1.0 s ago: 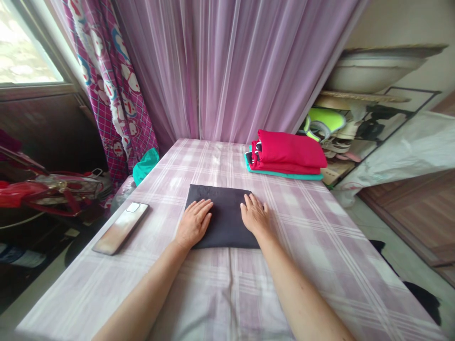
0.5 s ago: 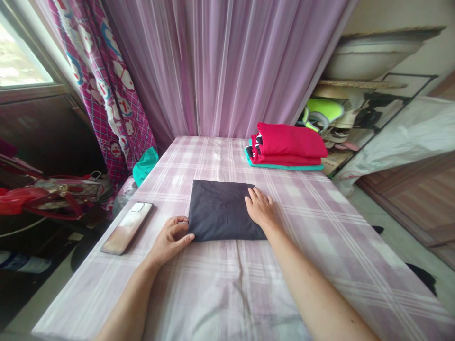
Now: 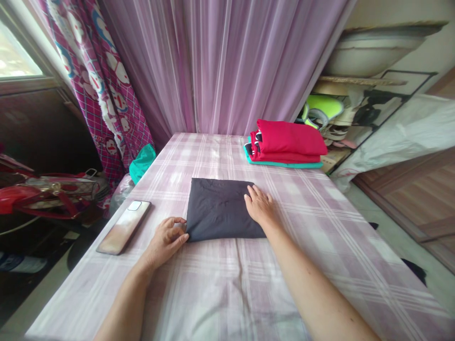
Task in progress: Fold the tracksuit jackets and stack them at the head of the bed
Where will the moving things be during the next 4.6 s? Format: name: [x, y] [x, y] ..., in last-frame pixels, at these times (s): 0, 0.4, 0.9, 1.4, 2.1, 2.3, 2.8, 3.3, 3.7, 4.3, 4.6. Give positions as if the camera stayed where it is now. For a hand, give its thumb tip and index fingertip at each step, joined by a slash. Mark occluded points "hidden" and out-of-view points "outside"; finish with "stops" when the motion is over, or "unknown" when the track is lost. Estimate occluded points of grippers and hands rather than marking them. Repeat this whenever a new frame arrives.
dark grey tracksuit jacket: [223, 209] [232, 210] [231, 209] [224, 211] [227, 209] [224, 208] [229, 211] [232, 208] [292, 171] [285, 179] [283, 179]
left hand: [186, 233]/[182, 241] [222, 205]/[224, 203] [225, 202]/[225, 204] [188, 178]/[177, 169] [213, 193]/[213, 185] [202, 180]/[199, 172] [208, 196]/[202, 185] [200, 192]/[196, 179] [252, 168]/[247, 154] [205, 201]/[205, 195] [185, 189]/[186, 184]
right hand: [247, 195]/[248, 187] [247, 195]/[248, 186] [246, 195]/[247, 186] [246, 195]/[247, 186] [247, 195]/[247, 187] [247, 195]/[247, 187] [253, 198]/[259, 189] [262, 195]/[259, 189] [325, 167]/[327, 161] [302, 189]/[300, 183] [301, 189]/[300, 184]

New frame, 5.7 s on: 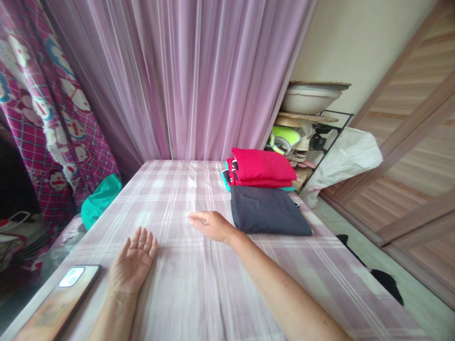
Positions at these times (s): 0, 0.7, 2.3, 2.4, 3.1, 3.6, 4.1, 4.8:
dark grey tracksuit jacket: [268, 210] [260, 211] hidden hidden [177, 177] stops
red and navy tracksuit jacket: [264, 165] [264, 165] [264, 165] [264, 165] [264, 165] [262, 168] [233, 156] [177, 132]
left hand: [132, 241]/[139, 228] [136, 239]/[141, 225] [108, 250]/[114, 241] [107, 249]/[115, 240] [116, 241]/[128, 230] [119, 242]/[128, 231] [119, 242]/[127, 231] [102, 247]/[111, 236]
right hand: [191, 226]/[186, 225] [261, 203]/[263, 205] unknown

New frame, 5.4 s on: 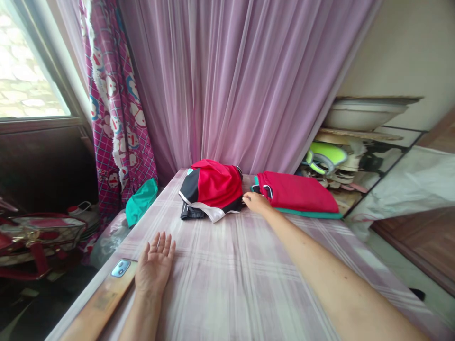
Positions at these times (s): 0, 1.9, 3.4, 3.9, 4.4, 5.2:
red and navy tracksuit jacket: [297, 192] [250, 127] [258, 197] stops
red and navy tracksuit jacket: [297, 208] [297, 208] [296, 190] hidden hidden [216, 192]
teal tracksuit jacket: [302, 214] [302, 214] [302, 214] [302, 214] [302, 214] [296, 196]
right hand: [245, 197]/[244, 196] [254, 46]/[243, 63] [298, 190]/[301, 194] unknown

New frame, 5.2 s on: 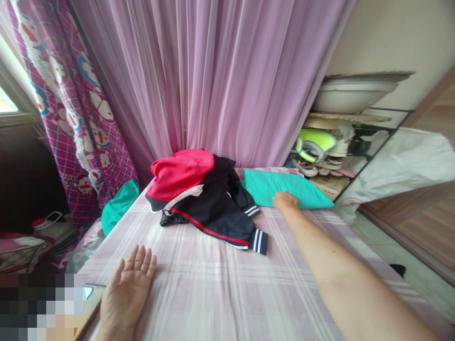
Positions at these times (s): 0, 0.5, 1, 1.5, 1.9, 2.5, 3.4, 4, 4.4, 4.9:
teal tracksuit jacket: [286, 189] [286, 189] [296, 183] [272, 166] [207, 167] [212, 173] [212, 173] [217, 175] [223, 190] [219, 227]
left hand: [126, 259]/[136, 246] [129, 257]/[140, 245] [129, 257]/[138, 245] [129, 260]/[137, 247] [129, 260]/[136, 246] [129, 257]/[138, 246] [145, 251]/[150, 243] [180, 156]/[172, 155] [197, 214]/[199, 210] [158, 253]/[157, 242]
right hand: [273, 198]/[277, 199] [270, 197]/[271, 197] [315, 154]/[309, 159] [302, 50]/[288, 66] [210, 153]/[210, 161] [277, 240]/[271, 239] [281, 242]/[273, 240] [281, 241]/[272, 241] [281, 241]/[273, 239] [291, 255]/[281, 250]

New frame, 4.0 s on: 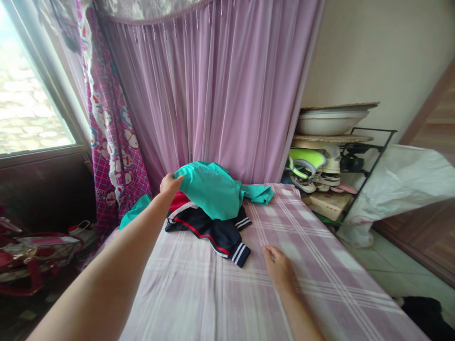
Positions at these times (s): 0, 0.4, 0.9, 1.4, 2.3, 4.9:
teal tracksuit jacket: [213, 189] [215, 201] [209, 230] [208, 234] [235, 257] [230, 262]
left hand: [183, 174]/[178, 173] [191, 218]/[194, 216] [161, 245]/[161, 240] [175, 217]/[173, 215] [209, 221]/[217, 200] [177, 209]/[177, 194]
right hand: [265, 248]/[260, 249] [265, 247]/[261, 248] [271, 259]/[267, 257] [270, 251]/[271, 247] [299, 202]/[293, 202] [329, 294]/[323, 288]

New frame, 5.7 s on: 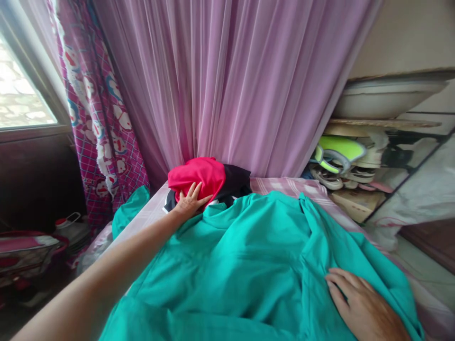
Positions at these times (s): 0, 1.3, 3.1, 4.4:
teal tracksuit jacket: [256, 270] [261, 294] [256, 275] [243, 275]
left hand: [204, 209]/[212, 196] [150, 271]/[150, 269] [164, 198]/[165, 195] [180, 304]/[185, 280]
right hand: [328, 286]/[322, 280] [404, 267]/[393, 249] [334, 156]/[324, 156] [357, 274]/[332, 249]

